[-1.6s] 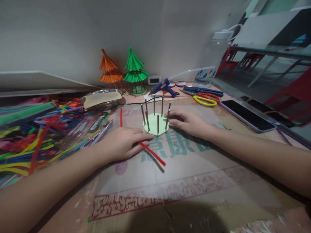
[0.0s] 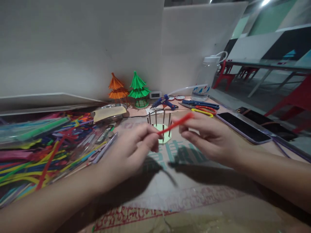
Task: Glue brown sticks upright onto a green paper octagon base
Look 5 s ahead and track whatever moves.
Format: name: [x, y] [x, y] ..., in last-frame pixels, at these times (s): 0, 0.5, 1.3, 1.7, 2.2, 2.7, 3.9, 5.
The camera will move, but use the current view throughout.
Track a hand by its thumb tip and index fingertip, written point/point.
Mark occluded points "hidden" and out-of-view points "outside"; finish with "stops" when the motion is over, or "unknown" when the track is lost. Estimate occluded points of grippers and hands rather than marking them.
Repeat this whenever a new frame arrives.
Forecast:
green paper octagon base with brown sticks: [160, 131] [160, 131] [158, 131] [154, 132] [155, 132] [155, 133] [151, 131] [151, 131]
red pipe cleaner: [159, 133] [241, 145] [193, 142] [203, 125] stops
blue hot glue gun: [164, 101] [164, 101] [164, 101] [164, 101] [164, 100] [176, 97] [180, 134] [178, 141]
left hand: [155, 135]/[157, 144] [156, 141]/[159, 137] [153, 141]/[156, 137] [140, 135]/[141, 135] [148, 134]/[148, 134] [149, 135]/[147, 137] [148, 137]/[145, 140] [148, 137]/[146, 140]
right hand: [181, 133]/[170, 128] [223, 110]/[202, 111] [172, 147]/[176, 147] [178, 109]/[180, 114] [166, 109]/[168, 105] [172, 103]/[175, 105] [173, 145]/[174, 140] [170, 149]/[172, 140]

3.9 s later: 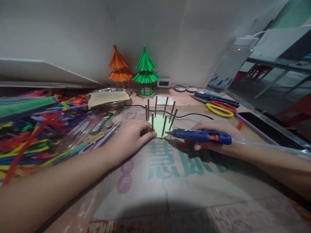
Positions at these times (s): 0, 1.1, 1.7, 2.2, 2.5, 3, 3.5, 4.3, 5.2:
blue hot glue gun: [204, 136] [198, 144] [198, 144] [198, 144] [197, 144] [206, 137] [203, 141] stops
left hand: [155, 133]/[151, 136] [156, 133]/[152, 136] [155, 133]/[152, 136] [155, 133]/[152, 136] [156, 133]/[152, 136] [150, 128]/[147, 131] stops
right hand: [190, 148]/[189, 140] [185, 152]/[185, 140] [186, 153]/[186, 141] [186, 152]/[187, 141] [187, 152]/[188, 144] [193, 150]/[191, 138] [191, 151]/[194, 141] stops

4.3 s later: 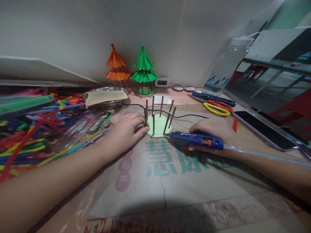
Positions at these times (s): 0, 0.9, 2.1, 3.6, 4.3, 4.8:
blue hot glue gun: [198, 140] [198, 140] [201, 129] [200, 130] [206, 101] [174, 89]
right hand: [187, 147]/[189, 136] [187, 147]/[190, 137] [192, 135]/[199, 132] [188, 138]/[192, 130] [197, 107]/[196, 116] [170, 94]/[173, 96]

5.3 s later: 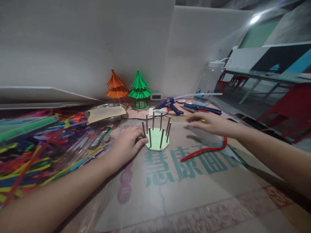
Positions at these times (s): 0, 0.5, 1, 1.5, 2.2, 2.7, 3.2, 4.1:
red pipe cleaner: [207, 150] [196, 151] [194, 150] [200, 149] [198, 147] [212, 145] [208, 142] [208, 143]
left hand: [147, 139]/[144, 142] [151, 141]/[146, 145] [151, 146]/[149, 148] [155, 150]/[157, 148] stops
right hand: [188, 126]/[186, 123] [179, 159]/[178, 163] [177, 154]/[177, 155] [171, 154]/[175, 155] [175, 151]/[175, 150] [175, 147]/[173, 148] [174, 146]/[172, 147] [170, 144]/[168, 144]

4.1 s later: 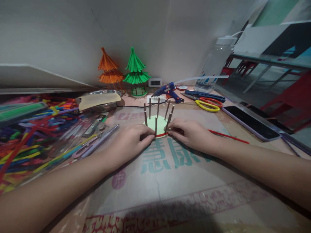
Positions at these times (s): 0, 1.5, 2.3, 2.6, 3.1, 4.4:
red pipe cleaner: [209, 131] [189, 121] stops
left hand: [152, 136]/[154, 137] [149, 132]/[151, 133] [147, 133]/[146, 135] [147, 131]/[149, 131] [149, 134]/[153, 134] [151, 134]/[153, 135]
right hand: [168, 132]/[166, 132] [171, 127]/[170, 129] [171, 127]/[172, 130] stops

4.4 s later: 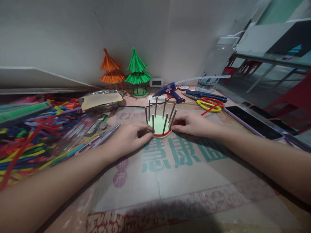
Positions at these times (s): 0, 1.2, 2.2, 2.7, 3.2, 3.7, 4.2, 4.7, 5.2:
green paper octagon base with brown sticks: [159, 126] [158, 127] [157, 126] [157, 126] [157, 126] [157, 126] [155, 124] [152, 122] [151, 122]
red pipe cleaner: [190, 122] [203, 127] [206, 133] [206, 133] [208, 136] [207, 134] [188, 132] [185, 146] [188, 145]
left hand: [152, 134]/[154, 135] [152, 138]/[154, 138] [152, 136]/[154, 137] [152, 136]/[154, 136] [152, 136]/[153, 136] [152, 136]/[151, 137] [151, 139]/[147, 137] [147, 134]/[147, 130] [149, 132]/[149, 131]
right hand: [172, 129]/[174, 131] [166, 137]/[164, 137] [165, 135]/[164, 134] [165, 135]/[163, 136] [165, 135]/[164, 136] [167, 134]/[168, 134] [171, 127]/[170, 127] [183, 117]/[179, 118] [162, 127]/[159, 127]

